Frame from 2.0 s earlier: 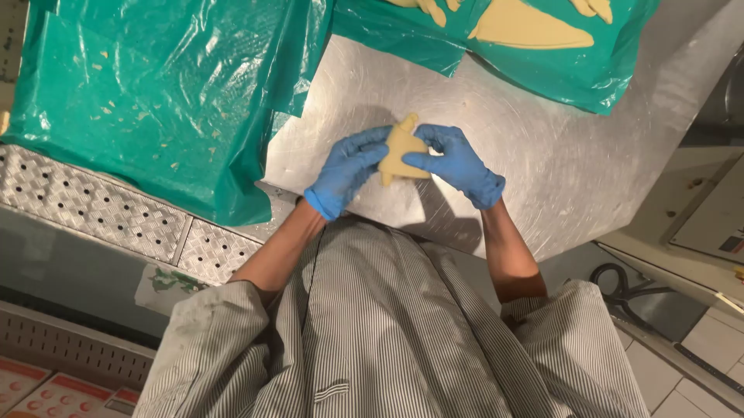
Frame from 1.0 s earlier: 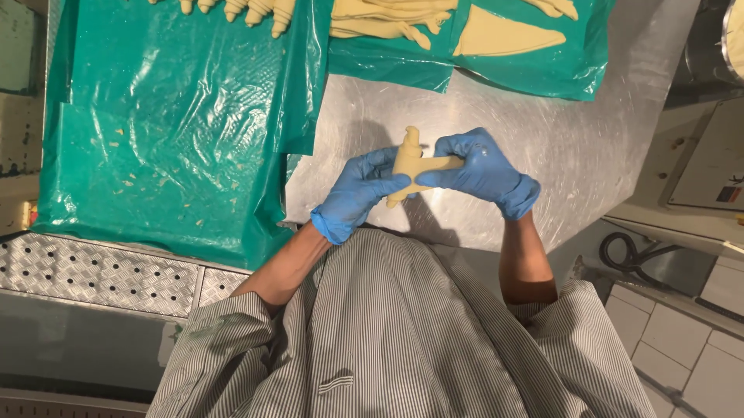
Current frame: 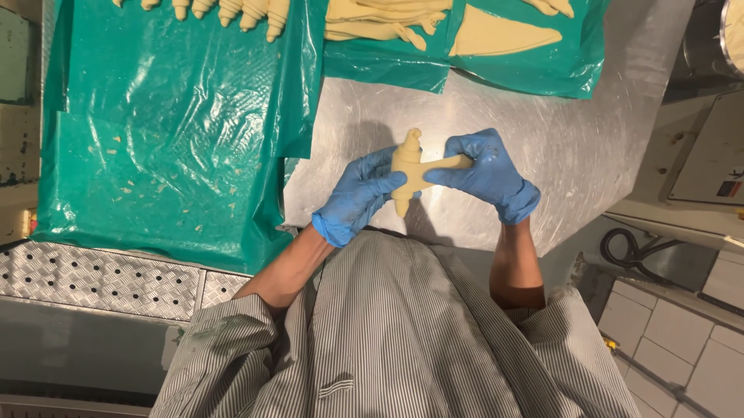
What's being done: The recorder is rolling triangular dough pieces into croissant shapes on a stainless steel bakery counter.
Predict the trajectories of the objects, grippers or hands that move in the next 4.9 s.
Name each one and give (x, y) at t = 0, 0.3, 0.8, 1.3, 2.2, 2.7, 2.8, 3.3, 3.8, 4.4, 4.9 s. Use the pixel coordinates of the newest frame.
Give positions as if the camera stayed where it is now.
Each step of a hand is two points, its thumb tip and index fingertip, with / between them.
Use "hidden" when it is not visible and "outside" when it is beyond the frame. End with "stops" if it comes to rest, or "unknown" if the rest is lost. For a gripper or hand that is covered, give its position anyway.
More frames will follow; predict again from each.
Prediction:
pale croissant dough piece: (408, 171) (408, 168) (411, 163) (414, 157) (408, 156) (406, 151) (403, 152) (363, 137) (222, 59) outside outside
left hand: (399, 178)/(406, 151) (402, 177)/(409, 148) (407, 180)/(415, 146) (404, 171)/(415, 139) (406, 170)/(413, 139) (397, 163)/(401, 138) (396, 166)/(404, 137) (347, 149)/(354, 118) (203, 63)/(199, 44) outside outside
right hand: (428, 176)/(450, 172) (431, 171)/(451, 166) (432, 169)/(452, 165) (444, 158)/(461, 157) (429, 162)/(444, 159) (427, 150)/(434, 150) (425, 149)/(430, 147) (372, 119)/(370, 120) (290, 68)/(290, 50) (354, 64)/(355, 55) (437, 55)/(431, 67)

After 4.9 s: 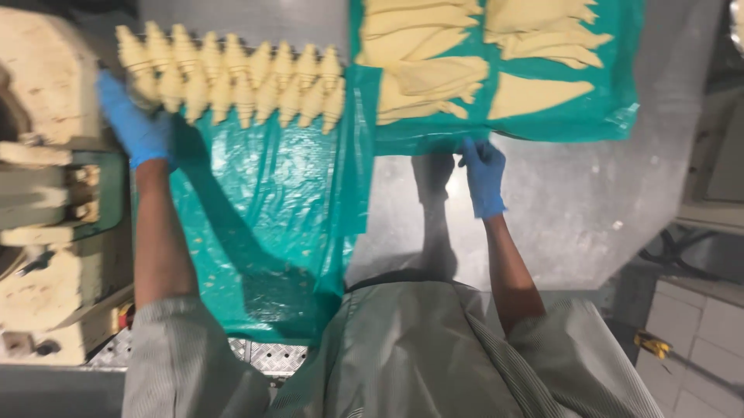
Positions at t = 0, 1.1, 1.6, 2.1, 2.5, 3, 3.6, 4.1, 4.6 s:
pale croissant dough piece: (530, 95) (530, 95) (530, 95) (530, 95) (514, 102) (548, 96) (699, 48) (437, 220) (427, 246)
left hand: (165, 103)/(104, 71) (468, 209)/(471, 188) (478, 154)/(488, 124) (478, 145)/(489, 120) (477, 142)/(487, 120) (511, 143)/(522, 99) (529, 164)/(533, 104) (425, 242)/(440, 233) (414, 266)/(428, 257)
right hand: (467, 144)/(462, 153) (492, 134)/(509, 113) (502, 125)/(509, 111) (501, 119)/(509, 104) (524, 94)/(526, 99) (604, 70)/(582, 72) (741, 32)/outside (457, 270)/(451, 260) (443, 235)/(428, 241)

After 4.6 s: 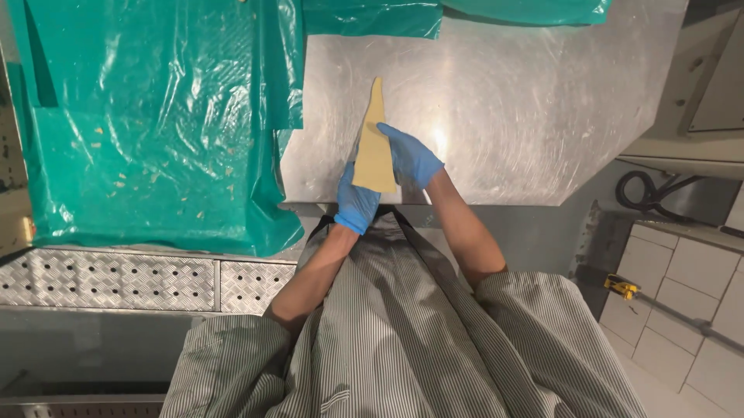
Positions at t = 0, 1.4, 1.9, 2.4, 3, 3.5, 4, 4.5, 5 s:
pale croissant dough piece: (373, 149) (379, 125) (386, 103) (387, 88) (387, 112) (387, 120) (384, 124) stops
left hand: (351, 165)/(367, 156) (384, 208)/(381, 169) (384, 202)/(382, 166) (382, 199)/(383, 164) (378, 205)/(372, 168) (374, 213)/(377, 176) (370, 207)/(377, 171) (380, 207)/(380, 166) (383, 196)/(377, 153)
right hand: (380, 126)/(366, 135) (387, 58)/(379, 64) outside outside (424, 64)/(427, 32) (392, 206)/(395, 173) (382, 201)/(387, 164) (381, 202)/(383, 164) (380, 185)/(383, 151)

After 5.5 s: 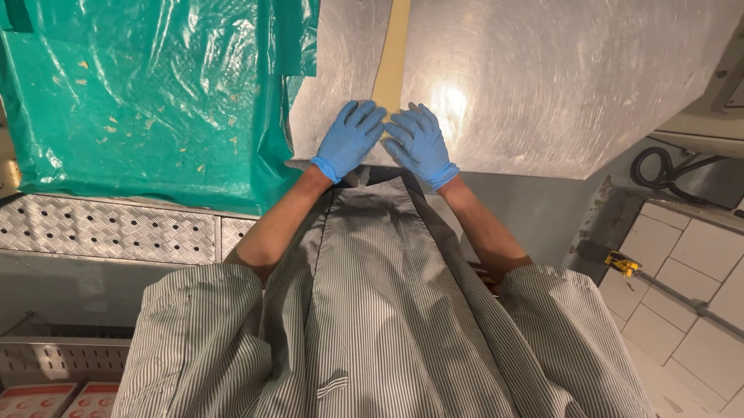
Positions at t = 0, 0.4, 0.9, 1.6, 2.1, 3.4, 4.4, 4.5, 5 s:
pale croissant dough piece: (387, 93) (386, 88) (386, 84) (383, 67) (386, 65) (406, 129) (417, 134) (412, 135) (423, 128)
left hand: (369, 137)/(378, 121) (371, 128)/(378, 113) (373, 118)/(376, 100) (374, 118)/(386, 81) (374, 75)/(372, 44) (388, 144)/(400, 97) (400, 153)/(424, 107) (405, 156)/(423, 106) (406, 154)/(425, 105)
right hand: (386, 141)/(386, 124) (385, 135)/(387, 121) (384, 124)/(387, 101) (383, 115)/(384, 92) (392, 93)/(402, 51) (429, 147)/(451, 138) (441, 145)/(460, 136) (437, 149)/(453, 135) (443, 143)/(465, 136)

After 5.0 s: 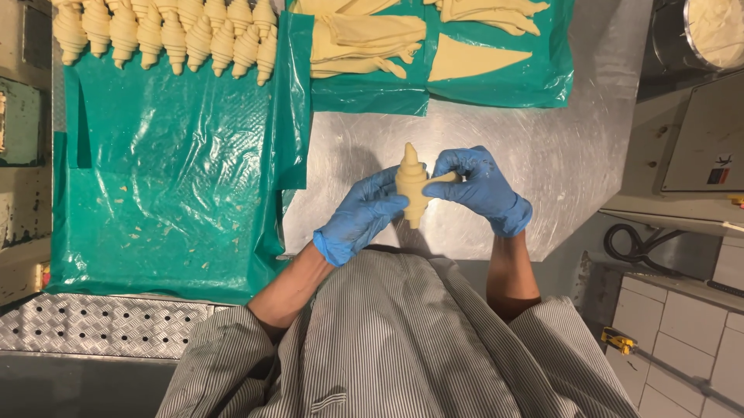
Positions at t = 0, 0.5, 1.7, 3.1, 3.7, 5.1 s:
pale croissant dough piece: (412, 185) (409, 184) (404, 175) (255, 80) (269, 89) (269, 89)
pale croissant dough piece: (470, 60) (470, 60) (470, 60) (470, 60) (470, 60) (396, 205)
left hand: (402, 200)/(411, 170) (401, 197)/(414, 167) (400, 185)/(410, 156) (264, 96)/(247, 69) (258, 95)/(225, 59) (372, 220)/(378, 214)
right hand: (427, 192)/(442, 186) (434, 184)/(446, 179) (422, 177)/(431, 173) (406, 157)/(409, 145) (448, 55)/(462, 26) (397, 244)/(399, 227)

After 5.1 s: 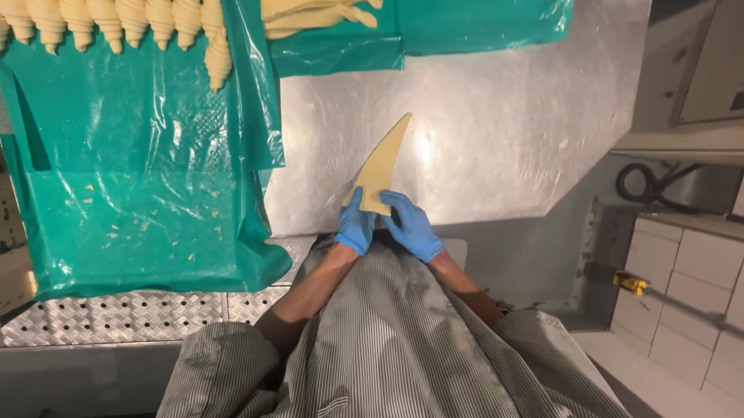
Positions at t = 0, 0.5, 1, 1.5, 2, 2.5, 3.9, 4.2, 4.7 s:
pale croissant dough piece: (379, 172) (374, 183) (357, 175) (354, 168) (348, 134) (348, 122) (364, 153) stops
left hand: (357, 190)/(365, 182) (366, 206)/(364, 195) (382, 243)/(369, 204) (374, 240)/(364, 202) (371, 232)/(362, 195) (369, 223)/(363, 192) (363, 245)/(360, 210) (364, 245)/(359, 210) (366, 242)/(363, 204)
right hand: (385, 214)/(384, 196) (377, 147)/(358, 146) (358, 150)/(348, 149) (347, 117)/(338, 123) (329, 22)/(322, 36) outside (380, 237)/(374, 206) (376, 237)/(372, 206) (371, 236)/(370, 203)

